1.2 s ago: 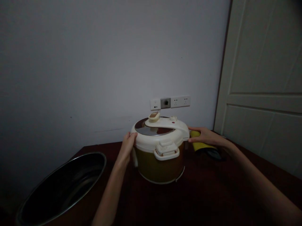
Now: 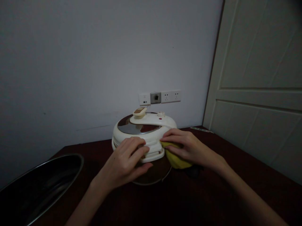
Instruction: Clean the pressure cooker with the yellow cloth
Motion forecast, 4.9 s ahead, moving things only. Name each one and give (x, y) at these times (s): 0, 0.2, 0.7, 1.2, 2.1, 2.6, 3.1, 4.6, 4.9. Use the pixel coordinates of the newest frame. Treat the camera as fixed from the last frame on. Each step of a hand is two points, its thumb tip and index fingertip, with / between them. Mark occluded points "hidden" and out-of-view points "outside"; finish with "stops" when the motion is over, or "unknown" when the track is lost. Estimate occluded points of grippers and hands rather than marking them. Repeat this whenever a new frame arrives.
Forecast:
yellow cleaning cloth: (179, 158) (177, 159) (180, 162) (182, 168) (182, 175) (170, 178) (173, 178) (173, 153) (180, 161)
left hand: (148, 162)/(150, 150) (146, 161)/(149, 151) (146, 160)/(149, 152) (147, 160)/(149, 153) (146, 163)/(147, 152) (140, 161)/(136, 155) (139, 160)/(135, 163) (142, 158)/(140, 150) (143, 156)/(143, 152)
right hand: (167, 146)/(158, 143) (166, 146)/(159, 144) (169, 148)/(163, 150) (171, 152)/(176, 155) (171, 156)/(173, 159) (158, 164)/(153, 159) (167, 164)/(161, 158) (161, 142)/(156, 140) (163, 147)/(159, 149)

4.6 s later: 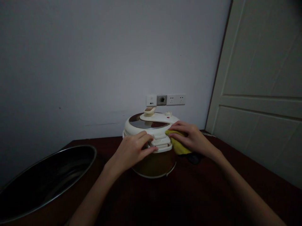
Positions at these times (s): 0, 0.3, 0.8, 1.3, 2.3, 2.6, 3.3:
yellow cleaning cloth: (181, 145) (188, 151) (184, 147) (174, 173) (141, 154) (144, 155) (142, 162)
left hand: (155, 148)/(152, 142) (156, 146)/(155, 143) (156, 146)/(155, 141) (173, 168)/(171, 139) (140, 148)/(140, 144) (144, 149)/(147, 141) (146, 152)/(149, 145)
right hand: (171, 136)/(166, 134) (173, 140)/(169, 141) (175, 137)/(171, 136) (171, 149)/(168, 143) (178, 122)/(176, 117) (177, 124)/(174, 121) (177, 124)/(175, 122)

